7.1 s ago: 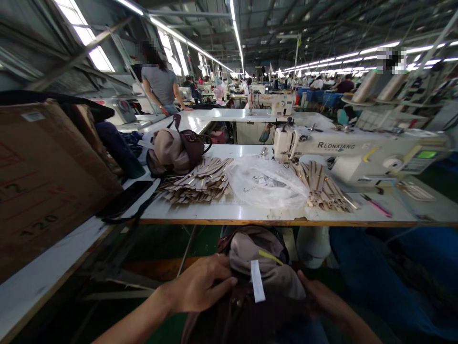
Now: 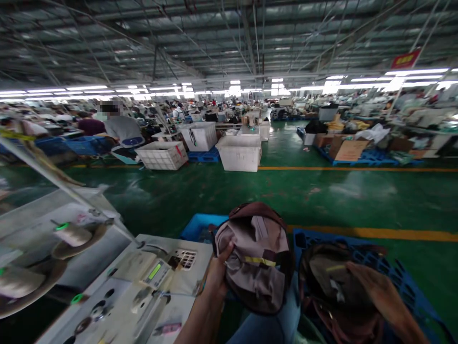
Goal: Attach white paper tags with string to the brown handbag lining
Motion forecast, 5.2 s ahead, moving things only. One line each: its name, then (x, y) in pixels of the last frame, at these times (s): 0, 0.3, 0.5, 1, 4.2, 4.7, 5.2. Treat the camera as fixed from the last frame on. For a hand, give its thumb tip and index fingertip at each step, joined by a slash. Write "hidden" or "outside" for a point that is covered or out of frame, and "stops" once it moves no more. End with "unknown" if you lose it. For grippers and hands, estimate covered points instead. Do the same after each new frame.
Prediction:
brown handbag with beige lining: hidden (278, 214) (269, 185) (263, 156) hidden hidden (60, 132)
brown handbag with beige lining: (338, 291) (310, 247) (286, 199) (274, 165) (132, 130) (104, 130) (76, 138)
right hand: (344, 265)/(338, 265) (305, 221)/(306, 218) (285, 185)/(287, 194) (273, 159)/(274, 162) (135, 129)/(131, 129) (107, 130)/(108, 131) (77, 136)/(79, 138)

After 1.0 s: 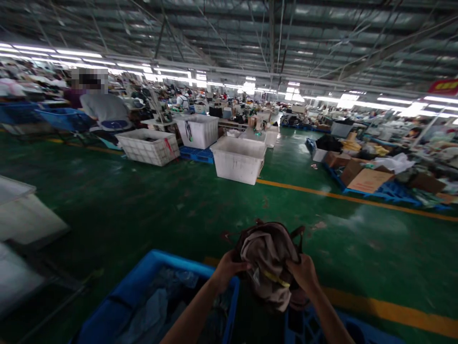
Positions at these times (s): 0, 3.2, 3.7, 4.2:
brown handbag with beige lining: (263, 260) hidden hidden outside
brown handbag with beige lining: (288, 282) (82, 115) (44, 107) (5, 110)
right hand: (287, 260)/(287, 267) (88, 114)/(82, 112) (50, 107)/(51, 109) (7, 107)/(11, 110)

